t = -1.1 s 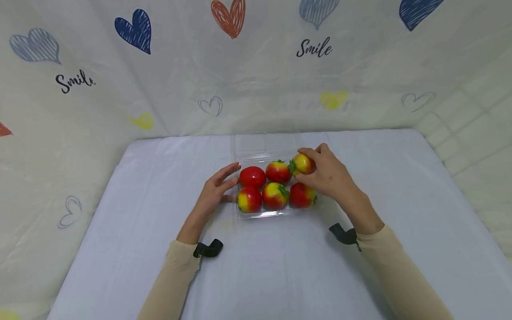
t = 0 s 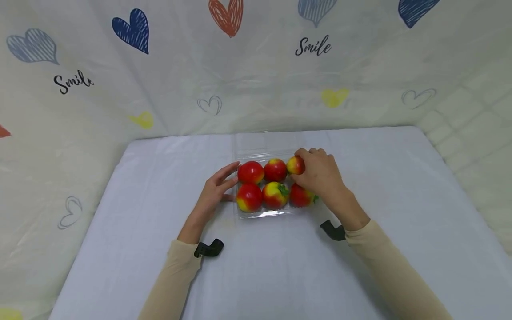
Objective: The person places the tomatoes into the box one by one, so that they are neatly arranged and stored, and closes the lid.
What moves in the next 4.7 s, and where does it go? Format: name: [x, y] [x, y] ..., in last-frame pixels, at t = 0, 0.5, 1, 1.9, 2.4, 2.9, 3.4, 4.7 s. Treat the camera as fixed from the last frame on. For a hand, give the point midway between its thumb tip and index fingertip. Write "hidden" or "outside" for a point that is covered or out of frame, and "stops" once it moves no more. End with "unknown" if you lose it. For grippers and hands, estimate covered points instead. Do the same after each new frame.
right hand: [302, 167] [304, 168] [303, 166] [261, 195] [254, 202] [258, 199] [273, 187] [312, 192]

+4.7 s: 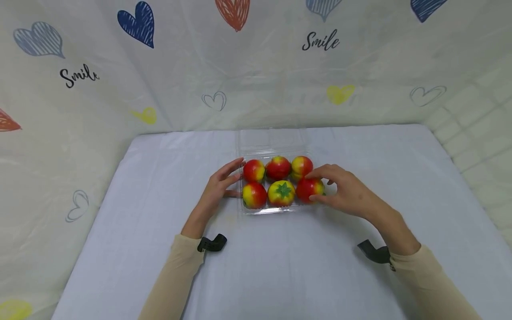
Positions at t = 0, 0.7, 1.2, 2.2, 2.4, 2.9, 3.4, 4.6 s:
left hand: [248, 167] [248, 167] [247, 165] [250, 159] [249, 159] [248, 157] [248, 156] [247, 153]
right hand: [317, 190] [314, 190] [320, 160] [318, 152] [317, 151] [318, 149] [321, 150] [322, 146]

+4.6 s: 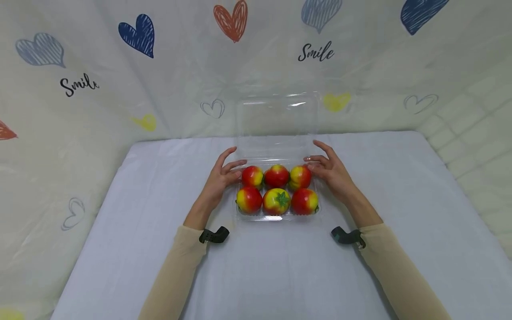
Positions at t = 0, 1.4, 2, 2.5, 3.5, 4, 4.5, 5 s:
left hand: [245, 160] [245, 163] [237, 159] [237, 167] [240, 191] stops
right hand: [318, 153] [329, 155] [326, 161] [328, 165] [330, 189] [326, 190] stops

